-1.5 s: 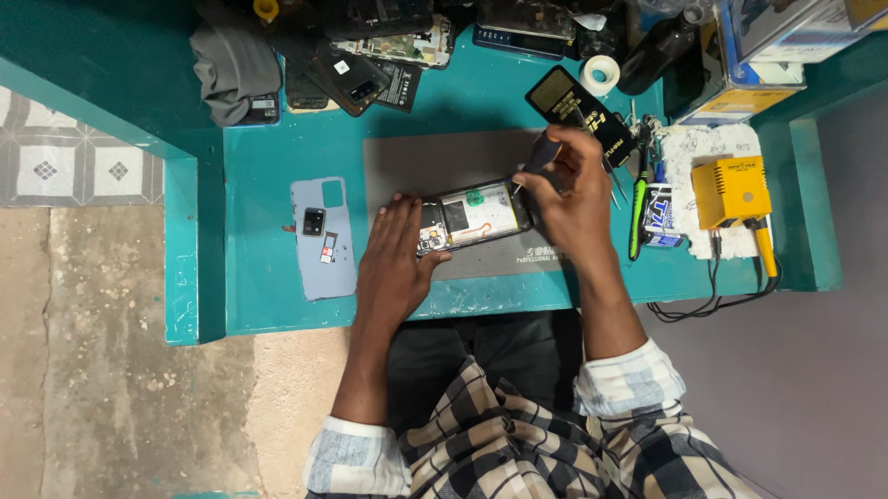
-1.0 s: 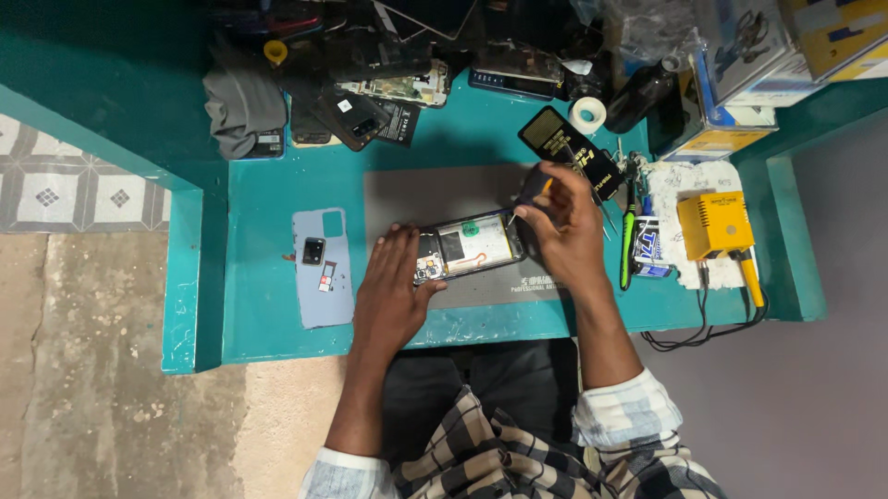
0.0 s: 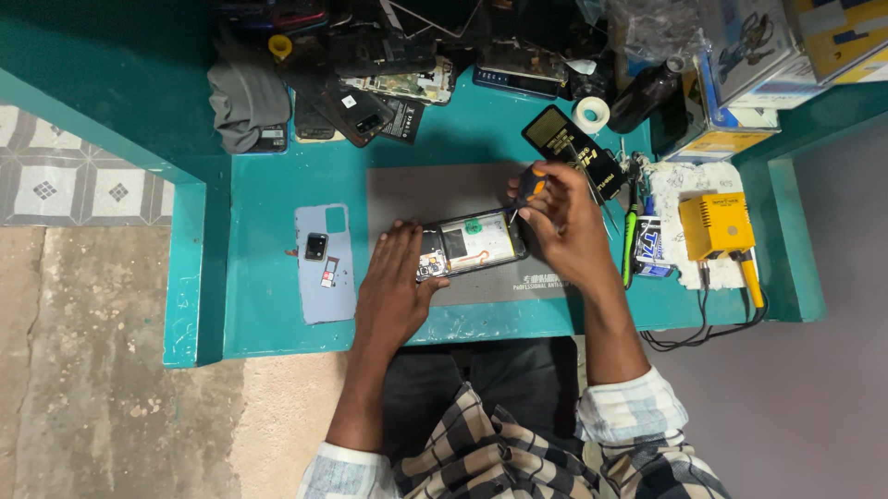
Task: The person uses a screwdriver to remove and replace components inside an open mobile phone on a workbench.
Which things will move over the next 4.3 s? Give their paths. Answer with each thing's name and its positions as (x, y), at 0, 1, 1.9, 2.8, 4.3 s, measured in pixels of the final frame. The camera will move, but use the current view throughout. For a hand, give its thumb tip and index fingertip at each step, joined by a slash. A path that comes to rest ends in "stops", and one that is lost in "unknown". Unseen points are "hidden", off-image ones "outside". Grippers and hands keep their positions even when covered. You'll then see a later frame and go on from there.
dark blue and orange screwdriver: (530, 186) (578, 199) (568, 211) (545, 209) (524, 204)
right hand: (517, 212)/(540, 164) (547, 217)/(608, 177) (540, 226)/(594, 192) (522, 231)/(556, 190) (512, 220)/(533, 183)

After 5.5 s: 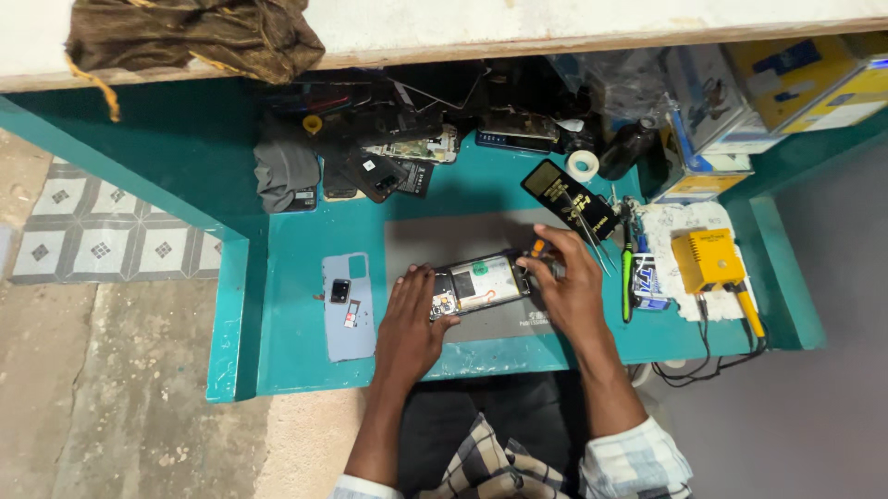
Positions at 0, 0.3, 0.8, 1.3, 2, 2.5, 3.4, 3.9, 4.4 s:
right hand: (524, 260)/(539, 227) (528, 269)/(527, 234) (530, 271)/(539, 237) (539, 269)/(552, 233) (535, 280)/(550, 239) (538, 280)/(553, 239) (536, 271)/(548, 232) (533, 274)/(545, 236) (527, 274)/(543, 236)

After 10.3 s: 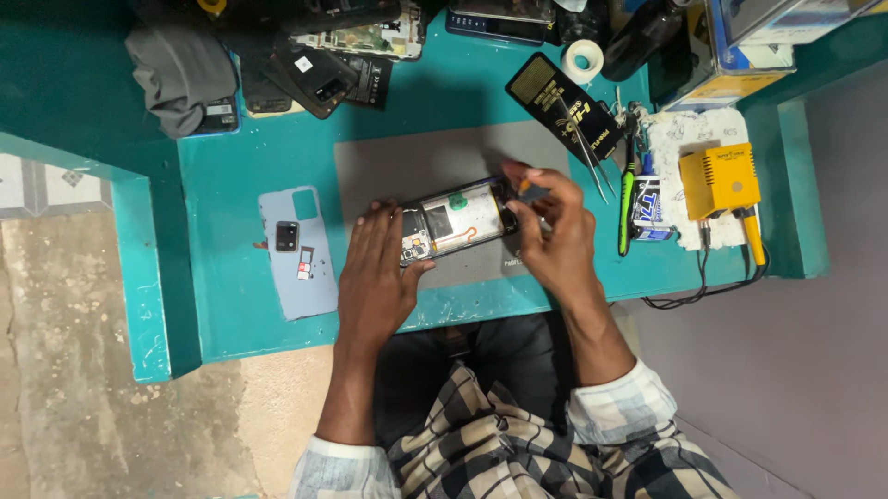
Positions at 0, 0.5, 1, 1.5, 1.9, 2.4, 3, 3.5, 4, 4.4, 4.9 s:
dark blue and orange screwdriver: (522, 187) (523, 186) (527, 196) (522, 193) (533, 182) (519, 190) (572, 181) (564, 192) (562, 193) (568, 191) (569, 195)
left hand: (432, 261)/(395, 209) (432, 263)/(395, 210) (432, 265)/(396, 212) (432, 266)/(396, 212) (433, 267)/(395, 213) (433, 267)/(397, 214) (430, 266)/(395, 216) (425, 263)/(391, 211) (466, 255)/(463, 237) (491, 220)/(481, 201) (488, 221)/(480, 214)
right hand: (515, 203)/(539, 172) (505, 201)/(538, 168) (500, 214)/(534, 171) (521, 209)/(529, 171) (517, 202)/(546, 157) (499, 217)/(523, 171) (544, 195)/(605, 156) (536, 207)/(599, 173) (534, 206)/(604, 180) (546, 200)/(617, 179) (545, 202)/(616, 182)

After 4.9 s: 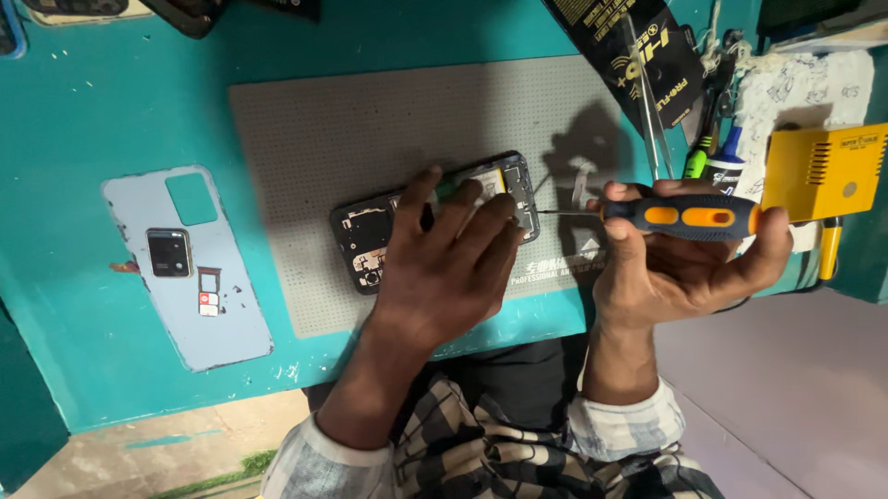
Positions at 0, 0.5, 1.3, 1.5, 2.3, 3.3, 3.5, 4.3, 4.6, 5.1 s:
dark blue and orange screwdriver: (669, 216) (651, 225) (638, 236) (623, 236) (659, 215) (614, 231) (617, 234) (600, 244) (597, 255) (602, 241)
left hand: (523, 234)/(510, 221) (503, 231)/(504, 214) (514, 235)/(519, 225) (521, 247)/(520, 237) (363, 309)/(336, 271) (427, 309)/(351, 233) stops
right hand: (619, 212)/(770, 227) (599, 217)/(751, 238) (581, 229)/(729, 252) (555, 239)/(693, 251) (587, 235)/(719, 203) (578, 252)/(644, 206) (564, 255)/(654, 217) (572, 260)/(636, 227) (552, 273)/(632, 238) (580, 248)/(639, 224)

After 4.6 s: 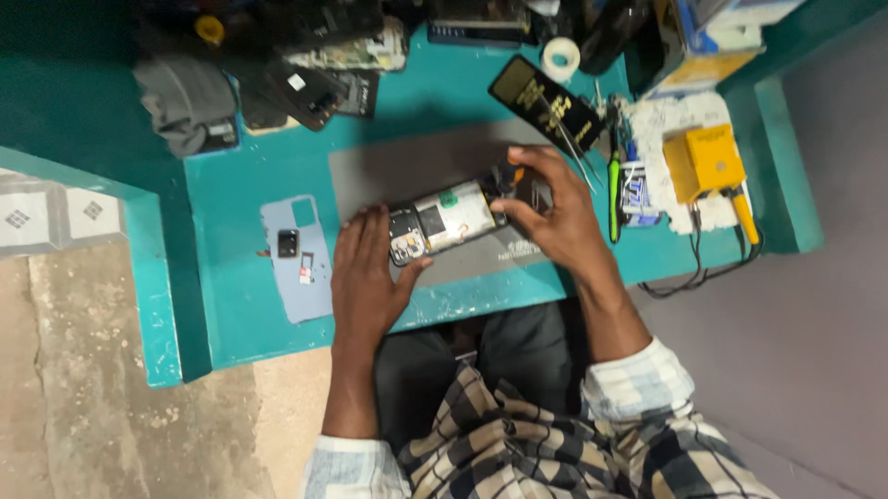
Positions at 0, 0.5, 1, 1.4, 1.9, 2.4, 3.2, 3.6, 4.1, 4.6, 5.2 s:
dark blue and orange screwdriver: (511, 176) (516, 175) (520, 179) (518, 176) (495, 175) (502, 176) (518, 174) (507, 181) (508, 177) (512, 178) (529, 168)
right hand: (497, 205)/(516, 152) (513, 191)/(522, 149) (510, 197)/(526, 152) (504, 193)/(527, 150) (482, 196)/(497, 152) (477, 205)/(502, 153) (497, 189)/(532, 147) (493, 207)/(516, 163) (500, 197)/(512, 150) (509, 193)/(513, 155) (508, 197)/(536, 139)

